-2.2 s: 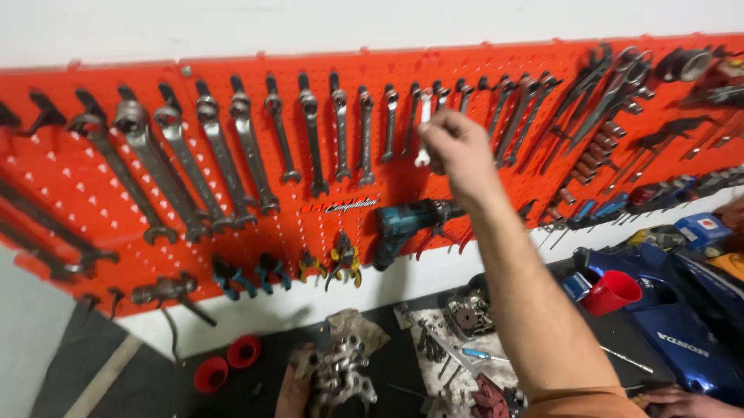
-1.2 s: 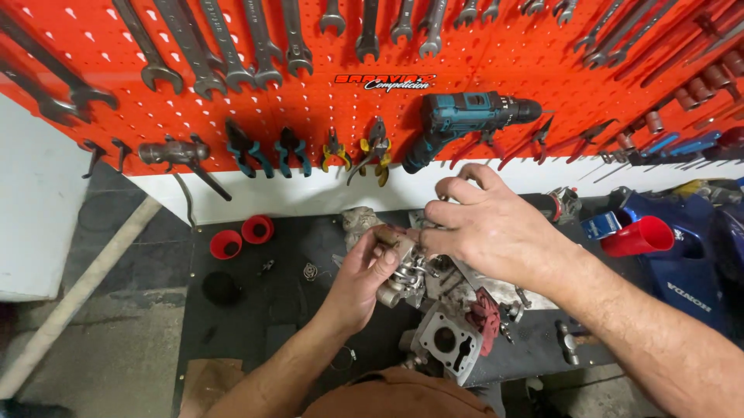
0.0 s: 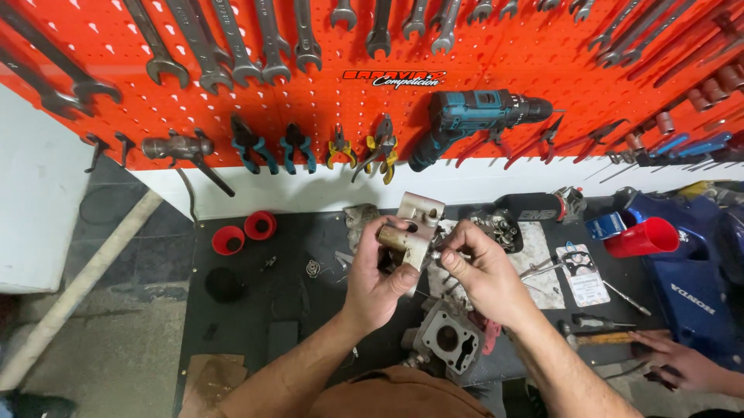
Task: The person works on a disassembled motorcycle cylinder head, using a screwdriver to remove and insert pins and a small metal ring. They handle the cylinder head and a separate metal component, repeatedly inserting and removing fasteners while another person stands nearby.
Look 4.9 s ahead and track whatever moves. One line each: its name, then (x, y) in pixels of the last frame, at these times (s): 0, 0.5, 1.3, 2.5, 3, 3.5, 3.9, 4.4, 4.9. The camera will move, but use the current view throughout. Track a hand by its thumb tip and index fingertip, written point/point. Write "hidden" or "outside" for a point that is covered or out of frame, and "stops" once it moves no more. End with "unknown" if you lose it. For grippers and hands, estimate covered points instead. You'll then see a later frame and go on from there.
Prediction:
small silver combination wrench: (442, 255) (437, 256) hidden hidden (448, 256) (464, 264) (461, 266) (509, 270) (490, 242)
aluminium rocker arm holder: (410, 236) (414, 231) (421, 240) (428, 239) (431, 230) (435, 238) (440, 241) (438, 237) (443, 248)
left hand: (416, 273)/(401, 224) (427, 283)/(400, 225) (389, 270)/(394, 226) (415, 273)/(408, 224) (431, 284)/(414, 224) (428, 282)/(420, 228) (440, 285)/(429, 233) (425, 259)/(422, 217) (443, 251)/(444, 220)
right hand: (438, 257)/(449, 259) (443, 259)/(432, 275) (453, 261)/(463, 260) (461, 263)/(475, 256) (455, 265)/(445, 296) (467, 274)/(493, 259) (463, 274)/(481, 261) (515, 277)/(509, 270) (485, 248)/(487, 243)

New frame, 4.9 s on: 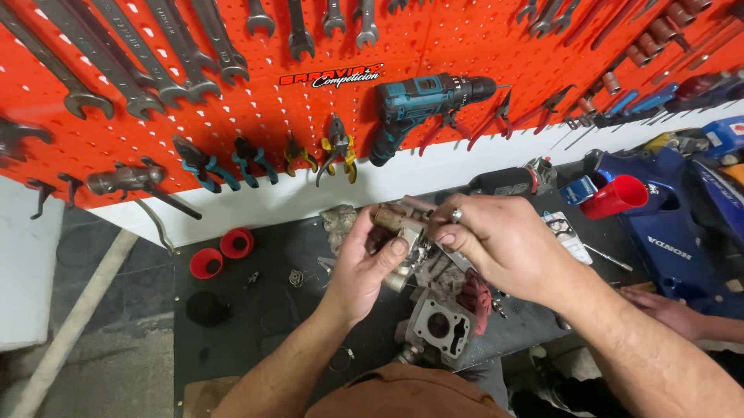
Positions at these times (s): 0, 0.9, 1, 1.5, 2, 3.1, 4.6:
small silver combination wrench: (444, 226) (445, 245) (449, 240) (438, 237) (448, 235) (436, 236) (431, 256)
aluminium rocker arm holder: (405, 238) (414, 245) (416, 246) (411, 239) (410, 246) (408, 254) (406, 260)
left hand: (404, 241)/(403, 209) (407, 265)/(406, 229) (401, 256)/(404, 228) (377, 231)/(389, 212) (406, 256)/(402, 230) (395, 261)/(398, 235) (371, 247)/(389, 235)
right hand: (439, 233)/(443, 228) (468, 215)/(462, 216) (473, 216)/(465, 217) (447, 252)/(452, 242) (435, 233)/(436, 221) (445, 206)/(445, 203) (444, 258)/(436, 261)

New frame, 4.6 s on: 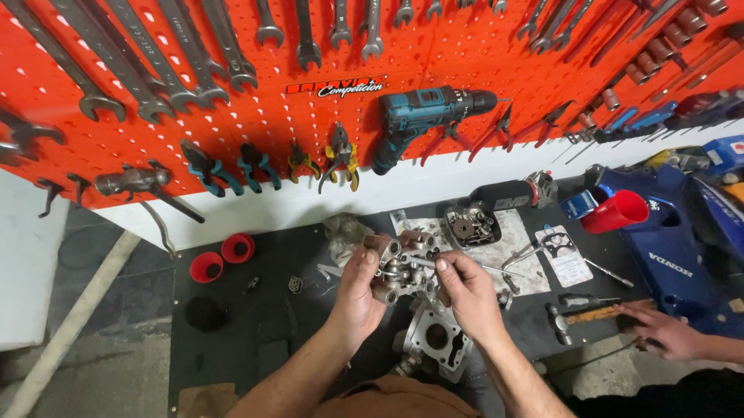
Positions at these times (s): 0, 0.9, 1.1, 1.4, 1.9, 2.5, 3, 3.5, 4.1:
small silver combination wrench: (428, 264) (430, 264) (430, 265) (437, 269) (432, 281) (427, 282) (422, 282) (396, 288) (380, 316)
aluminium rocker arm holder: (403, 267) (400, 278) (404, 287) (402, 277) (403, 282) (394, 266) (394, 272) (389, 266) (390, 274)
left hand: (369, 254)/(387, 243) (395, 277)/(396, 260) (386, 274)/(393, 263) (374, 258)/(392, 253) (375, 256)/(393, 253) (394, 276)/(393, 259) (375, 263)/(385, 250) (385, 262)/(388, 251) (397, 275)/(394, 266)
right hand: (441, 265)/(433, 268) (418, 251)/(417, 245) (443, 239)/(439, 238) (440, 268)/(442, 261) (438, 280)/(438, 280) (413, 281)/(417, 271) (437, 284)/(440, 285) (384, 328)/(389, 309) (377, 329)/(387, 313)

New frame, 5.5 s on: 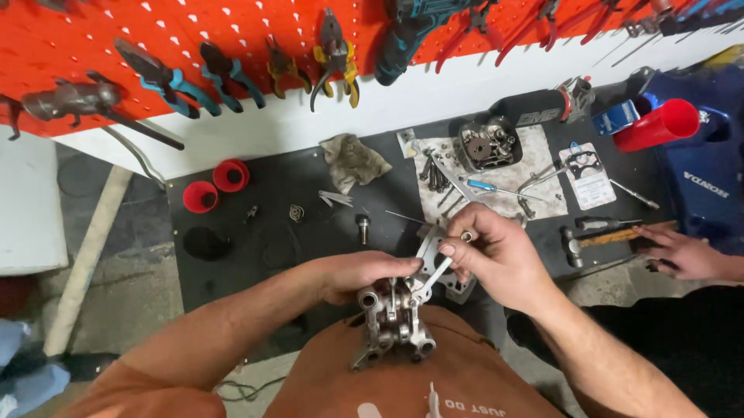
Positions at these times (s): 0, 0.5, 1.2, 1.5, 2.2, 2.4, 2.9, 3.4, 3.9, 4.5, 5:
small silver combination wrench: (443, 266) (432, 270) (425, 301) (427, 293) (417, 318) (424, 300) (471, 294) (470, 306) (476, 310) (513, 295) (545, 245)
aluminium rocker arm holder: (394, 319) (392, 321) (390, 327) (390, 327) (385, 342) (390, 324) (415, 292) (421, 309) (426, 315) (428, 312) (340, 235)
left hand: (415, 256)/(421, 286) (415, 267)/(432, 290) (412, 281)/(427, 289) (415, 282)/(426, 290) (404, 297)/(414, 309) (404, 281)/(421, 288) (374, 252)/(389, 259) (393, 264)/(403, 278) (410, 275)/(418, 286) (407, 275)/(413, 282) (293, 213)/(312, 220)
right hand: (446, 246)/(455, 242) (432, 254)/(438, 255) (434, 303)/(458, 304) (434, 296)/(448, 290) (420, 327)/(429, 319) (437, 310)/(447, 300) (477, 290)/(487, 296) (464, 310)/(478, 304) (454, 328)/(479, 309) (529, 279)/(549, 279) (535, 250)/(533, 253)

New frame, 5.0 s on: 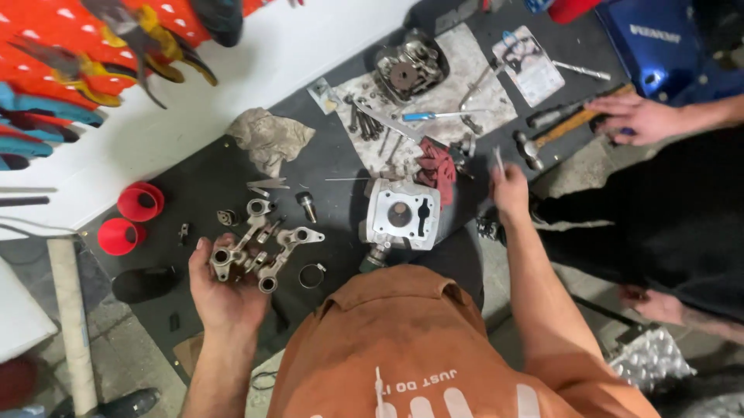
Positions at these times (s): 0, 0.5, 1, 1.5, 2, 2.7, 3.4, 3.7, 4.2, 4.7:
small silver combination wrench: (500, 163) (474, 137) stops
aluminium rocker arm holder: (264, 246) (354, 232) (363, 244) (362, 217) (368, 221) (365, 220) (374, 220) (376, 220) (378, 224) (388, 225)
left hand: (200, 246)/(224, 244) (282, 225)/(302, 220) (306, 225)/(325, 227) (360, 238)/(335, 191) (356, 230)/(343, 190) (360, 228)/(346, 193) (361, 236)/(352, 195) (360, 238)/(351, 196) (357, 236)/(352, 194) (335, 231)/(332, 185)
right hand: (492, 170)/(493, 173) (417, 220)/(415, 205) (378, 228)/(376, 201) (381, 211)/(384, 179) (386, 212)/(389, 178) (387, 210)/(384, 172) (373, 233)/(381, 166) (379, 231)/(380, 169) (390, 222)/(382, 174) (411, 203)/(388, 205)

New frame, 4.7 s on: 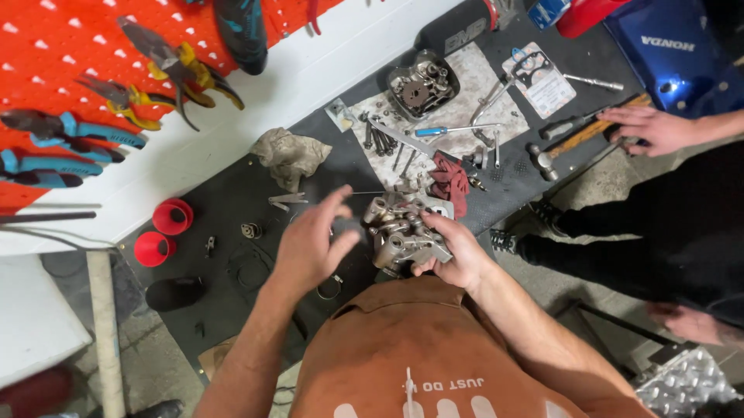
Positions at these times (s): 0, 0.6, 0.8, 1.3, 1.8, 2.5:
aluminium rocker arm holder: (406, 233) (387, 224) (394, 217) (377, 233) (307, 283) (304, 254)
left hand: (354, 237)/(352, 193) (376, 221)/(377, 206) (372, 208)/(381, 206) (363, 230)/(368, 215) (297, 277)/(297, 275) (290, 254)/(271, 244)
right hand: (428, 213)/(406, 214) (424, 217)/(402, 241) (424, 212)/(400, 216) (407, 249)/(392, 233) (485, 255)/(485, 239) (484, 273)/(481, 261)

